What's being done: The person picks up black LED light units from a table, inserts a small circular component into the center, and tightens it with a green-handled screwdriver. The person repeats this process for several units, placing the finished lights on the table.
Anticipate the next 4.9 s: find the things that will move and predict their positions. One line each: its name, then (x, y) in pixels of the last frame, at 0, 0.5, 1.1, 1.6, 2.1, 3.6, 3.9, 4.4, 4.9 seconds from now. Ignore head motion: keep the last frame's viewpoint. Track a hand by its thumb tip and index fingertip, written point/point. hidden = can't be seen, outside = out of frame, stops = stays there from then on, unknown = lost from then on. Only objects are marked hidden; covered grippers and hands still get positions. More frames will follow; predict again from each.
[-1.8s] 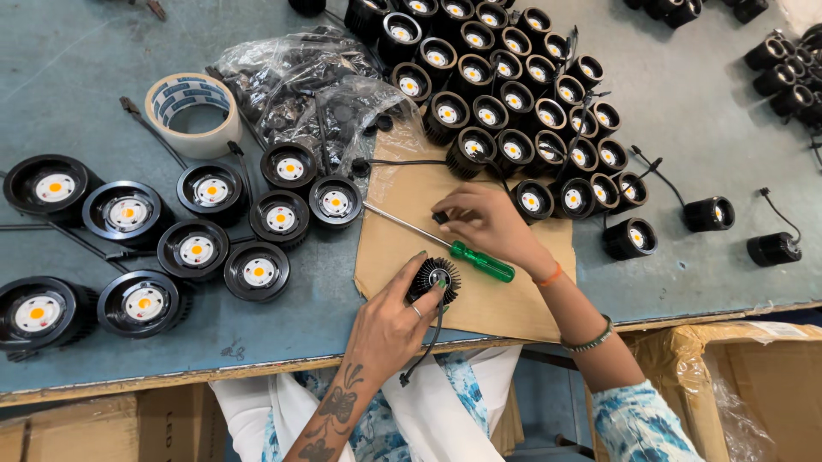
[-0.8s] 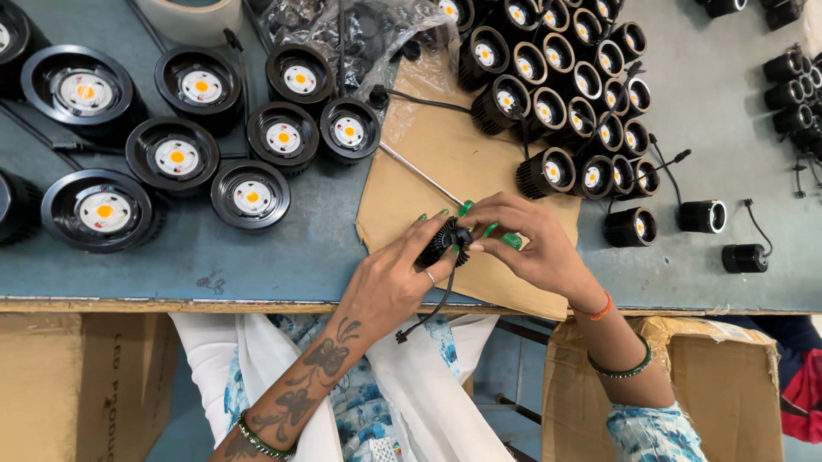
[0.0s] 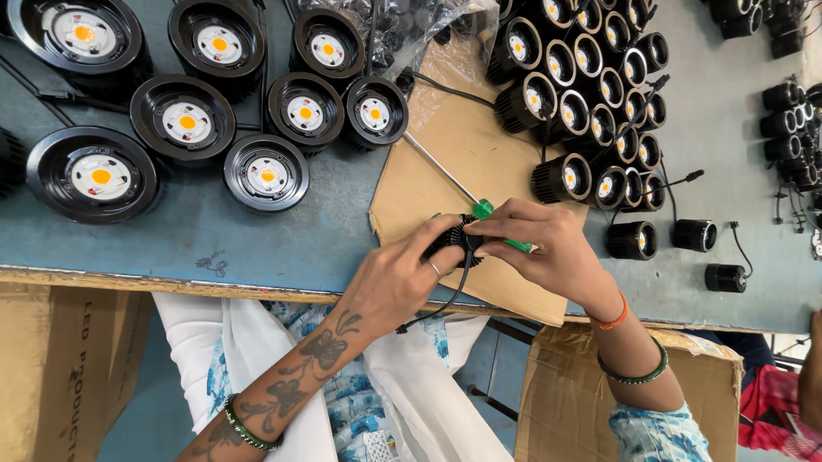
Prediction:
small round black cap: (491, 232) (500, 228) (518, 211) (519, 211) (521, 205) hidden hidden hidden hidden
left hand: (443, 267)/(455, 250) (447, 277)/(464, 262) (442, 282)/(456, 267) (445, 281)/(457, 268) (447, 279)/(457, 267) (453, 276)/(459, 264) (457, 275)/(457, 260) (457, 275)/(458, 257) (457, 272)/(463, 244)
right hand: (483, 251)/(471, 229) (499, 233)/(497, 212) (530, 215)/(524, 201) (525, 225)/(515, 206) (523, 220)/(523, 201) (488, 249)/(476, 229) (490, 246)/(473, 235) (501, 250)/(470, 239) (503, 250)/(472, 242)

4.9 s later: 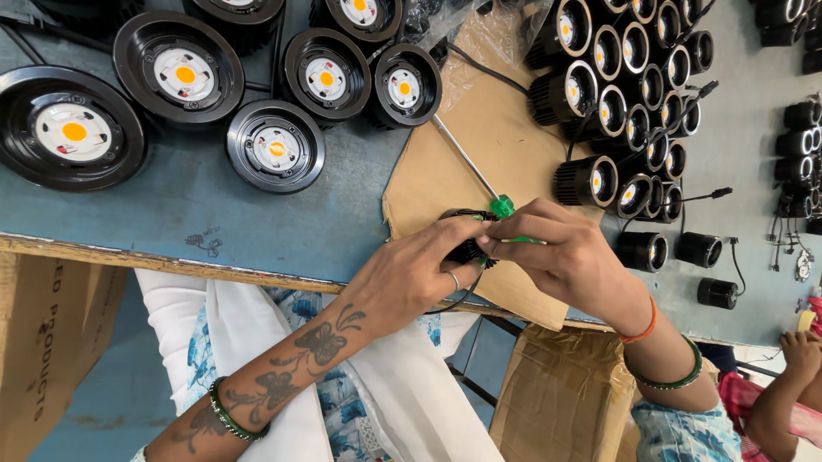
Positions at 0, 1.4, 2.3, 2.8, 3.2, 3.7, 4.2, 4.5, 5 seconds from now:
small round black cap: hidden (479, 235) (478, 238) (478, 239) (479, 240) (482, 239) (481, 238) (480, 238) (459, 238)
green-handled screwdriver: (489, 190) (621, 200) (663, 265) (652, 298) (725, 368) (718, 358) (657, 289) (694, 255) (543, 256)
left hand: (464, 273)/(476, 245) (458, 267)/(475, 241) (471, 245)/(482, 231) (462, 249)/(483, 228) (463, 247)/(483, 227) (464, 240)/(480, 224) (469, 250)/(489, 226) (468, 247)/(485, 226) (445, 249)/(463, 226)
right hand: (515, 255)/(485, 244) (580, 232)/(583, 208) (567, 239)/(540, 266) (613, 277)/(568, 294) (687, 326)/(616, 330) (697, 314)/(615, 319) (594, 263)/(541, 272) (655, 267)/(604, 222) (542, 248)/(500, 268)

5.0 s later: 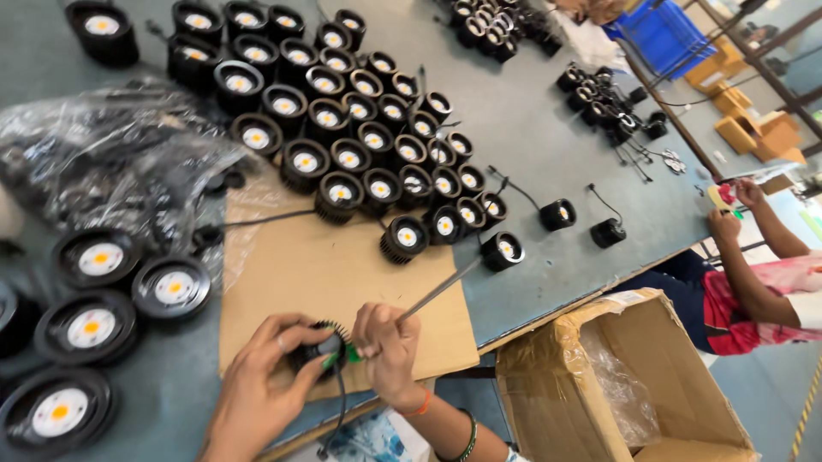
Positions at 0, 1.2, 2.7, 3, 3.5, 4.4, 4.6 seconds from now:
small round black cap: (329, 345) (323, 330) (298, 345) (306, 341) (300, 344) (308, 343) (309, 344)
green-handled screwdriver: (408, 312) (414, 281) (320, 297) (323, 295) stops
left hand: (323, 362)/(325, 334) (315, 347)/(319, 315) (293, 363)/(298, 330) (304, 358)/(311, 328) (300, 362)/(303, 334) (306, 356)/(305, 330) (307, 357)/(305, 330)
right hand: (392, 310)/(383, 345) (375, 283)/(361, 301) (328, 353)/(314, 323) stops

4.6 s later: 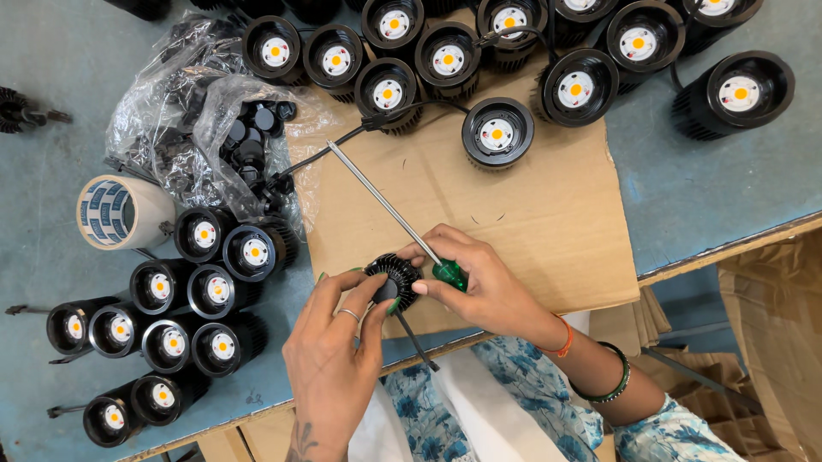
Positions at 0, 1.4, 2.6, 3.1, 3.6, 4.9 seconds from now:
black LED light unit with cable: (392, 282) (393, 282) (403, 267) (412, 264) (413, 265) (407, 269)
small round black cap: (384, 290) (388, 284) hidden (424, 257) (424, 260) hidden
green-handled screwdriver: (405, 223) (413, 226) (540, 237) (551, 230) (565, 252) (535, 256)
left hand: (384, 304)/(377, 277) (385, 303)/(388, 273) (416, 282)/(414, 246) stops
right hand: (415, 289)/(400, 256) (433, 277)/(426, 269) (480, 235)/(468, 262) (506, 228)/(495, 269) (534, 252)/(531, 257) (440, 249)/(465, 276)

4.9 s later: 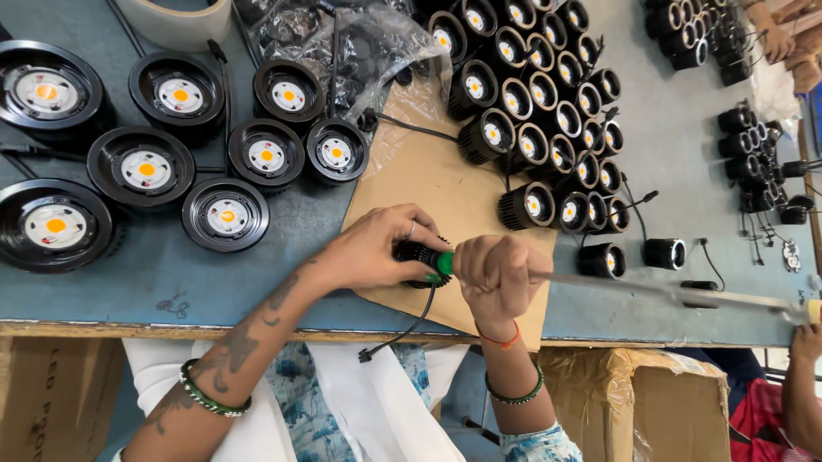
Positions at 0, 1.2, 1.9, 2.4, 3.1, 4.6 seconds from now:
black LED light unit with cable: (423, 261) (414, 256) (423, 256) (426, 249) (406, 245) (627, 175)
green-handled screwdriver: (591, 282) (622, 301) (671, 311) (560, 251) (510, 235) (671, 208)
left hand: (428, 275)/(446, 248) (423, 274)/(439, 249) (428, 276)/(445, 239) (421, 287)/(432, 187) (413, 267)/(425, 226) (431, 247)/(431, 240)
right hand: (524, 254)/(497, 283) (604, 286)/(556, 304) (692, 297)/(615, 312) (505, 241)/(486, 271) (463, 275)/(475, 245) (643, 204)/(677, 204)

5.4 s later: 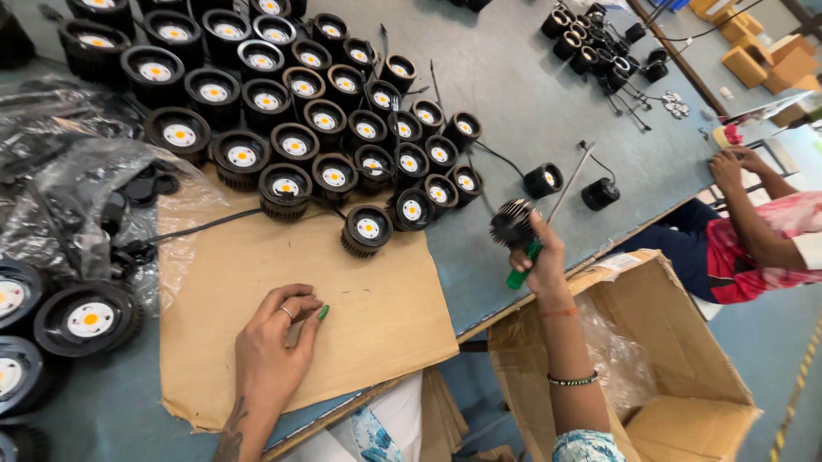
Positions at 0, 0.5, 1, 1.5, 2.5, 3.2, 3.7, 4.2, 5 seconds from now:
green-handled screwdriver: (550, 218) (468, 224) (561, 162) (614, 202) (335, 272) (319, 277) stops
black LED light unit with cable: (514, 225) (474, 231) (465, 225) stops
black LED light unit with cable: (543, 180) (543, 180) (541, 181) (595, 188) (274, 347) (276, 342) (278, 339) (280, 333) (277, 328)
left hand: (317, 313)/(316, 306) (321, 316)/(319, 310) (319, 316)/(318, 308) (320, 316)/(320, 309) (300, 365)/(255, 317) (292, 367)/(267, 313) (287, 365)/(261, 316) (287, 363)/(287, 337) (287, 356)/(283, 328)
right hand: (529, 217)/(506, 220) (463, 244)/(487, 206) (528, 169)/(563, 153) (626, 179)/(576, 181) (341, 278)/(348, 262) (289, 314)/(288, 308) (310, 382)/(302, 375) (329, 403)/(305, 393) (198, 190)/(180, 180)

